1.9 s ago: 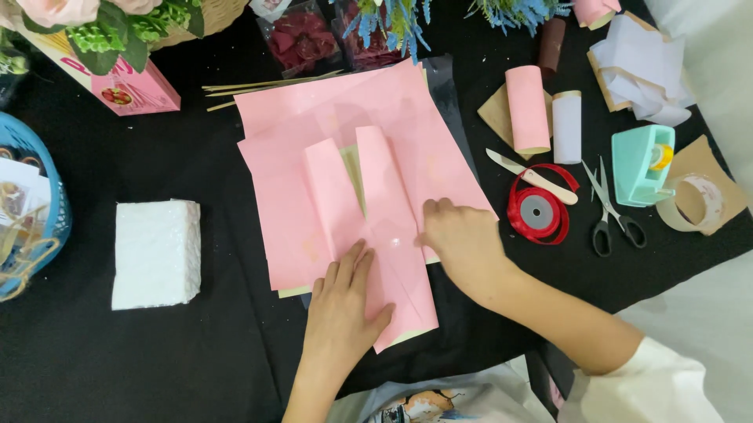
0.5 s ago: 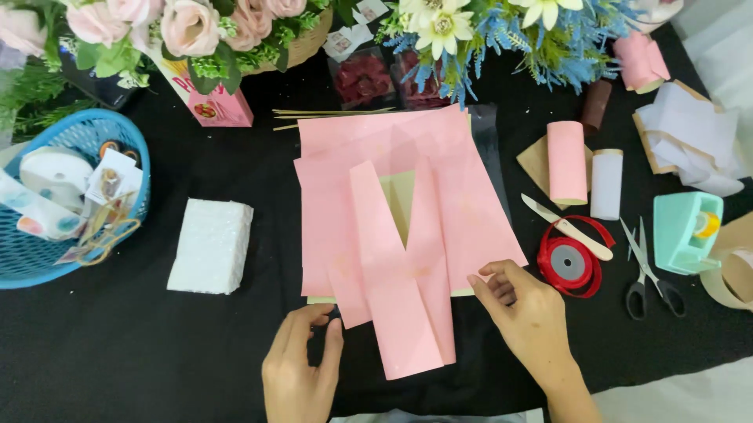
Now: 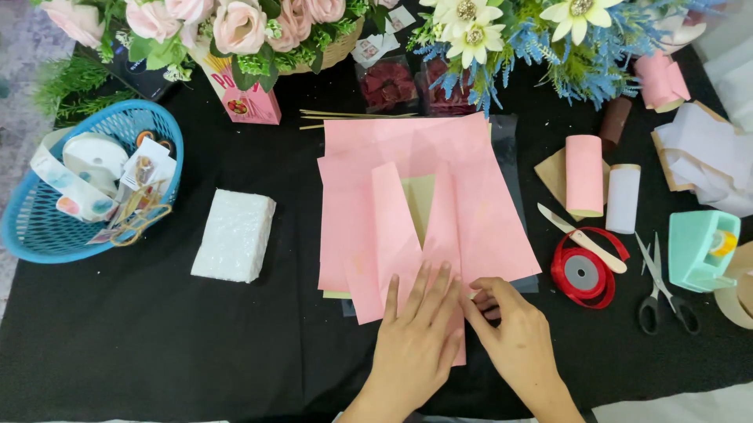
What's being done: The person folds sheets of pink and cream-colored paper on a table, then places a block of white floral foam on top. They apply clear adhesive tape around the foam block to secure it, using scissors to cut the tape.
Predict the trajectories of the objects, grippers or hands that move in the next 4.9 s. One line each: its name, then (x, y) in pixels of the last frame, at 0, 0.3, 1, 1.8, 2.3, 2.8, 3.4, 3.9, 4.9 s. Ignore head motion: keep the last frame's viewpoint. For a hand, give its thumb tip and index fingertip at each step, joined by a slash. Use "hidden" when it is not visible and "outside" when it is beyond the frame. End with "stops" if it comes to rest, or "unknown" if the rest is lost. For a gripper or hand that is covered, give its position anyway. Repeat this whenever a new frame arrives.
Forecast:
folded pink paper wrap: (419, 261) (421, 263) (428, 264) (428, 264) (428, 264) (426, 266) (353, 291) (258, 250) (307, 249)
white foam block: (233, 235) (233, 235) (233, 235) (307, 233) (345, 247) (244, 272) (141, 344) (271, 354) (433, 297)
left hand: (459, 328)/(460, 279) (458, 319)/(437, 263) (388, 328)/(391, 281) (323, 272)/(259, 248) (368, 285)/(327, 245) (285, 297)/(213, 284) (207, 373)/(103, 369) (274, 368)/(240, 355) (443, 273)/(433, 241)
right hand: (465, 304)/(471, 292) (468, 306)/(475, 288) (484, 298)/(495, 281) (522, 267)/(529, 257) (515, 268)/(521, 257) (441, 312)/(483, 263) (387, 322)/(410, 256) (310, 343)/(328, 277) (470, 307)/(460, 270)

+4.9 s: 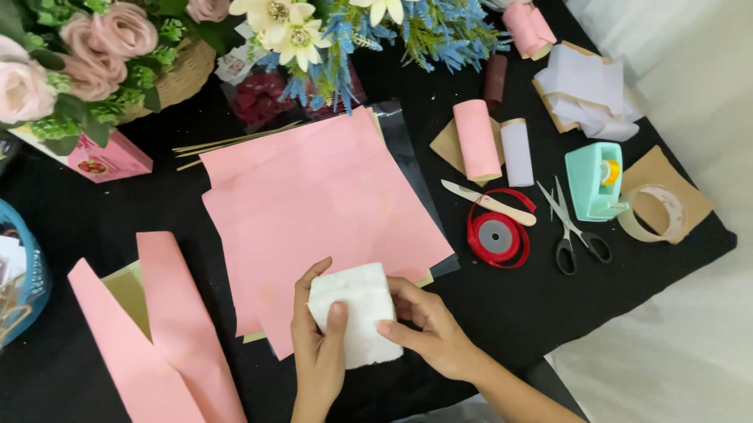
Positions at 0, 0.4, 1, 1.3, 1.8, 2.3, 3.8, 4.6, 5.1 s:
white foam block: (354, 315) (346, 317) (348, 313) (340, 305) stops
roll of clear tape: (651, 215) (651, 215) (672, 216) (543, 249) (316, 340) (309, 368) (328, 371) (340, 359) (347, 359)
left hand: (338, 300)/(331, 263) (311, 298)/(319, 269) (321, 296)/(282, 267) (363, 330)/(346, 276) (368, 352)/(340, 317) (295, 374)/(334, 337) (351, 382)/(352, 369) (362, 371)/(361, 360) (368, 370)/(369, 362)
right hand: (377, 325)/(364, 285) (423, 309)/(424, 252) (664, 243)/(669, 238) (557, 290)/(554, 276) (384, 358)/(379, 337) (380, 364)/(374, 349) (386, 365)/(371, 359) (396, 354)/(379, 354) (403, 349)/(386, 352)

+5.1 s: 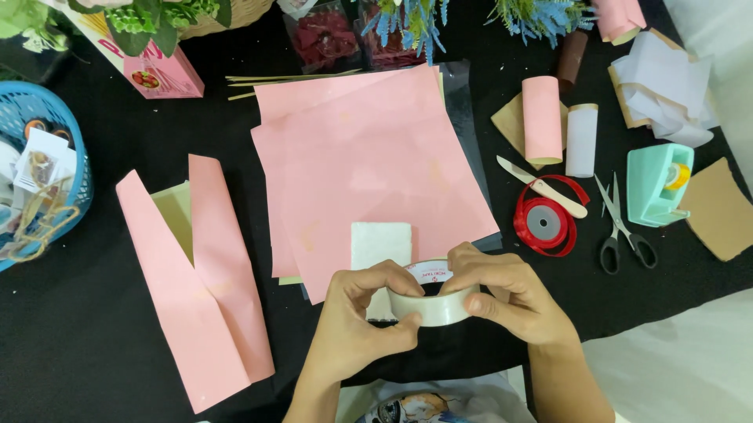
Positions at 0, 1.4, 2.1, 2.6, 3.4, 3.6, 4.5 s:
roll of clear tape: (432, 294) (420, 249) (416, 279) (424, 282) (434, 278) stops
left hand: (418, 319)/(421, 311) (382, 283)/(377, 260) (399, 292)/(401, 274) (403, 299)/(416, 287) (405, 298)/(427, 281) stops
right hand: (467, 301)/(440, 304) (386, 286)/(398, 287) (433, 284)/(436, 279) (438, 289)/(445, 283) (449, 282)/(453, 284) (446, 281)/(452, 284) (446, 274)/(452, 284)

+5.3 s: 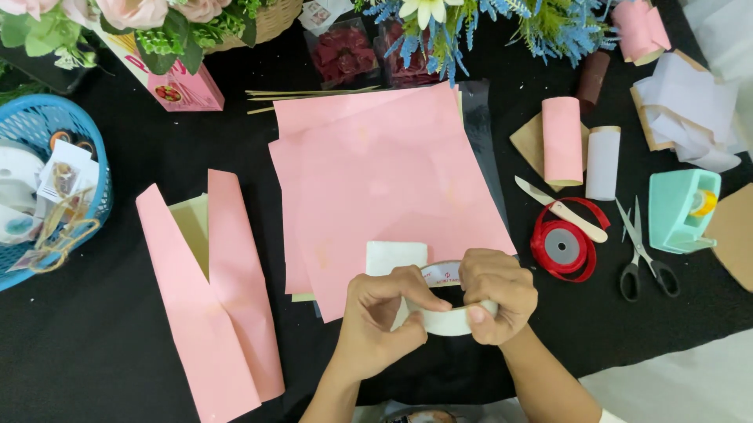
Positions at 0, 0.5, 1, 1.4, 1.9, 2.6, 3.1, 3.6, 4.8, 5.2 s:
roll of clear tape: (451, 300) (459, 279) (462, 290) (467, 280) (467, 286) (452, 304) (471, 320) (511, 373) (481, 316) (478, 302)
left hand: (422, 315)/(444, 307) (417, 301)/(410, 286) (411, 293)/(408, 307) (403, 297)/(405, 278) (417, 290)/(415, 295) (373, 277)/(380, 278) (459, 326)/(465, 330) (506, 385)/(521, 394) (419, 357)/(426, 300) (462, 319)/(439, 313)
right hand: (472, 305)/(472, 310) (445, 330)/(445, 309) (442, 347)/(439, 320) (465, 337)/(458, 313) (447, 339)/(445, 316) (486, 350)/(467, 342) (502, 385)/(477, 341) (521, 378)/(450, 369) (455, 321)/(471, 326) (451, 326)/(468, 314)

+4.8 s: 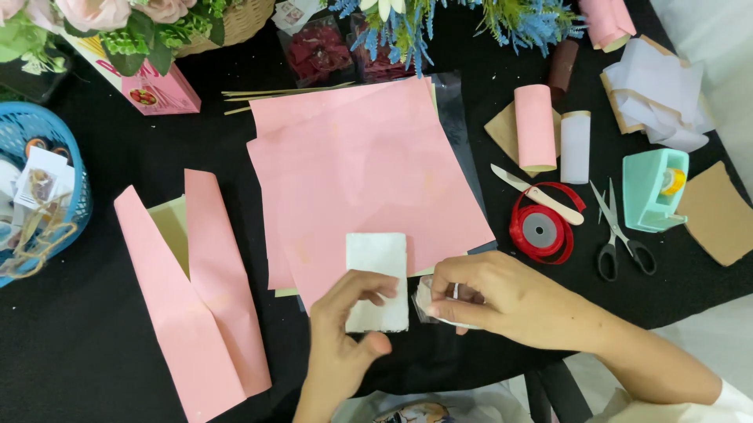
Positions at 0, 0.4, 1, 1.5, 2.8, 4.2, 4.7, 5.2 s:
roll of clear tape: (453, 303) (450, 290) (445, 270) (436, 248) (437, 241) (428, 246) (429, 246) (434, 249)
left hand: (384, 342)/(398, 289) (434, 306)/(412, 302) (390, 269)/(389, 264) (358, 250)/(355, 252) (344, 238)/(343, 239) (338, 243)/(337, 244) (338, 244)/(341, 251) (362, 265)/(342, 250)
right hand: (428, 309)/(444, 313) (425, 314)/(442, 303) (425, 301)/(422, 236) (445, 276)/(453, 269) (434, 234)/(426, 237) (419, 246)/(427, 243) (413, 236)/(428, 237) (413, 246)/(416, 238)

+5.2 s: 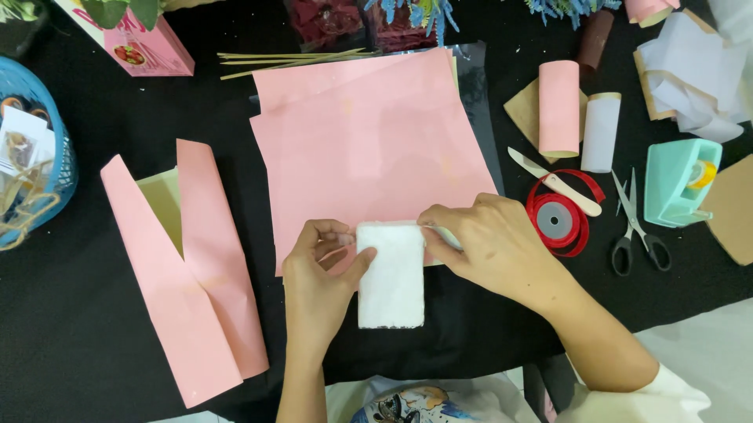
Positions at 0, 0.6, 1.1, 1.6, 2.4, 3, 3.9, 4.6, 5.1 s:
white foam block: (391, 276) (383, 286) (386, 292) (388, 290) (387, 291) (388, 291) (382, 267) (382, 270) (385, 281)
roll of clear tape: (447, 237) (454, 252) (447, 267) (449, 263) (441, 261) (439, 260) (460, 269) (489, 282) (497, 281)
left hand: (370, 251)/(349, 235) (376, 256)/(355, 237) (363, 239)/(359, 245) (365, 234)/(361, 238) (363, 234)/(358, 241) (344, 247)/(294, 226) (418, 281)/(338, 233) (411, 275)/(328, 254) (426, 291)/(319, 265)
right hand: (425, 233)/(428, 225) (439, 249)/(443, 244) (436, 259)/(432, 251) (438, 254)/(438, 251) (432, 258)/(442, 254) (434, 252)/(448, 254) (464, 286)/(470, 279) (483, 312)/(498, 307) (496, 311)/(512, 311)

